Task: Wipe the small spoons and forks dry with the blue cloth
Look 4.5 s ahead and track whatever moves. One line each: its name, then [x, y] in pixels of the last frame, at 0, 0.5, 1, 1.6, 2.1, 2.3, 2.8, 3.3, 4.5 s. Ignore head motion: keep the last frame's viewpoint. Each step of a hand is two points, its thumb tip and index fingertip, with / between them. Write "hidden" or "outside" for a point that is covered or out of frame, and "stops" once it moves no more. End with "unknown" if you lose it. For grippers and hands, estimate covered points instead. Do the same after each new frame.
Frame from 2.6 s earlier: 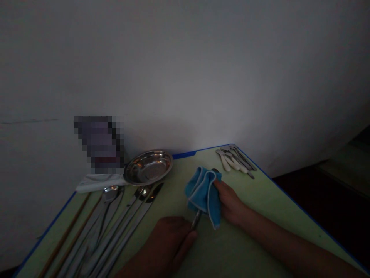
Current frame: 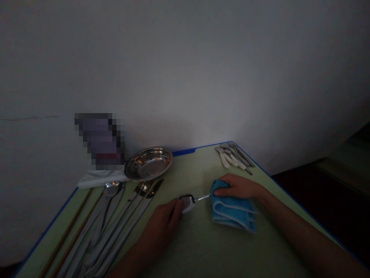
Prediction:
blue cloth with white trim: [231, 209] [221, 225] [223, 217] [202, 184] [199, 191] [205, 189] [207, 186] [188, 183] [187, 185]
small steel spoon: [204, 198] [195, 207] [196, 194] [213, 172] [210, 173] [196, 207] [192, 192] [179, 189] [179, 193]
left hand: [185, 202]/[186, 216] [190, 210]/[189, 222] [174, 191]/[176, 204] [186, 207]/[181, 228] [193, 216]/[195, 224] [193, 220]/[188, 235] [183, 201]/[184, 216] [178, 201]/[181, 205] [179, 199]/[182, 213]
right hand: [215, 196]/[221, 200] [201, 210]/[208, 205] [209, 197]/[216, 201] [211, 172]/[207, 174] [208, 176]/[202, 177] [211, 172]/[208, 172] [211, 173]/[209, 173] [189, 167]/[188, 169] [188, 173]/[186, 172]

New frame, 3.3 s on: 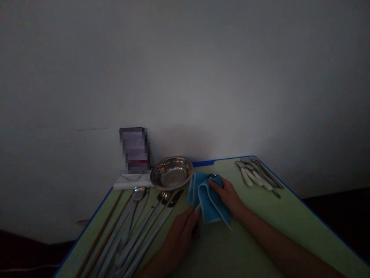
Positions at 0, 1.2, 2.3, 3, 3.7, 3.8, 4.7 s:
small steel spoon: [199, 204] [200, 208] [201, 204] [200, 210] [199, 215] [201, 212] [203, 212]
left hand: [199, 216]/[201, 221] [200, 215]/[202, 230] [200, 213]/[200, 232] [202, 216]/[204, 231] [204, 219]/[206, 231] [204, 221]/[207, 231] [206, 223]/[208, 233]
right hand: [210, 182]/[208, 182] [209, 188]/[207, 186] [210, 190]/[209, 187] [216, 174]/[209, 181] [210, 181]/[207, 184] [212, 178]/[207, 182] [213, 177]/[207, 182]

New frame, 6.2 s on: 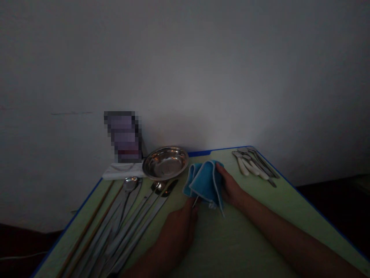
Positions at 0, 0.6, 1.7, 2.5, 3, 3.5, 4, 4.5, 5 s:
blue cloth with white trim: [204, 183] [208, 189] [206, 188] [206, 193] [204, 194] [203, 181] [206, 191] [201, 190] [200, 185]
small steel spoon: [197, 200] [199, 208] [198, 203] [197, 200] [194, 197] [198, 200] [196, 196] [194, 203] [200, 201]
left hand: [196, 209]/[201, 199] [199, 213]/[200, 208] [199, 211]/[202, 205] [195, 205]/[198, 221] [195, 204]/[199, 218] [196, 207]/[199, 222] [194, 203]/[197, 220] [197, 208]/[198, 222] [200, 211]/[200, 224]
right hand: [213, 165]/[204, 170] [210, 169]/[208, 175] [208, 170]/[206, 176] [209, 175]/[206, 179] [204, 178]/[202, 175] [215, 163]/[210, 168] [211, 176]/[208, 175] [205, 176]/[203, 179] [208, 169]/[204, 172]

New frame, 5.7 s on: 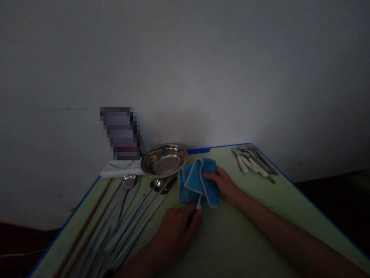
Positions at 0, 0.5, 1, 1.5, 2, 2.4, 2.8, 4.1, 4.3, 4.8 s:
blue cloth with white trim: [199, 182] [201, 180] [201, 179] [202, 182] [217, 191] [212, 193] [211, 191] [226, 192] [229, 192] [204, 183]
small steel spoon: [200, 201] [201, 203] [197, 201] [191, 189] [193, 178] [190, 174] [188, 175] [207, 185] [207, 186] [198, 200]
left hand: [201, 212]/[199, 226] [201, 212]/[201, 224] [198, 207]/[199, 222] [189, 197]/[196, 206] [191, 198]/[196, 206] [184, 195]/[191, 192] [184, 197]/[192, 194] [196, 203]/[202, 211] [196, 202]/[200, 217] [200, 205]/[203, 220]
right hand: [204, 172]/[202, 169] [207, 165]/[202, 169] [208, 170]/[207, 163] [217, 167]/[217, 164] [236, 202]/[230, 193] [224, 192]/[225, 192] [220, 189]/[220, 185] unknown

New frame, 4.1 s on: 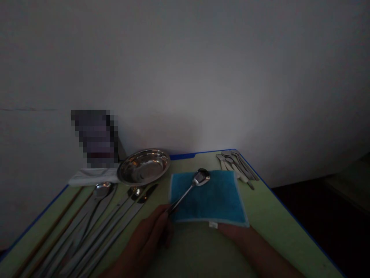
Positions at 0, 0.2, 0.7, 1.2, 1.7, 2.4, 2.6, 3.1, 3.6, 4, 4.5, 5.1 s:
blue cloth with white trim: [204, 201] [206, 201] [183, 192] [181, 196] [181, 201] [181, 191] [181, 190] [183, 189] [181, 193] [182, 190] [180, 193] [180, 193]
small steel spoon: [184, 195] [184, 196] [173, 211] [192, 172] [190, 174] [173, 221] [171, 218] [176, 218] [174, 222] [172, 217] [171, 218] [172, 221]
left hand: [170, 215]/[177, 224] [170, 214]/[174, 230] [175, 217]/[177, 233] [176, 219]/[180, 226] [174, 223]/[184, 218] [178, 227]/[183, 227] [177, 224]/[180, 229] [179, 227]/[180, 238] [177, 227]/[181, 231] [176, 223]/[179, 240] [177, 222]/[182, 235] [177, 225]/[182, 231]

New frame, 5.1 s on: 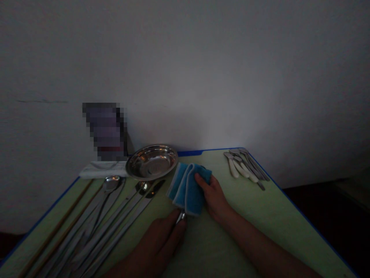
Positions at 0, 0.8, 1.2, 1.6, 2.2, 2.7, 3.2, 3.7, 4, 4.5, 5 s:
small steel spoon: [182, 216] [182, 221] [183, 220] [179, 220] [181, 224] [178, 222] [180, 225] [179, 224] [182, 222] [182, 222] [182, 227]
left hand: [187, 221]/[191, 227] [185, 232]/[186, 242] [185, 232]/[187, 238] [185, 221]/[186, 237] [185, 229]/[186, 239] [186, 227]/[184, 242] [185, 228]/[185, 243] [186, 228]/[189, 236] [186, 230]/[187, 240] [187, 233]/[187, 240] [187, 233]/[187, 242]

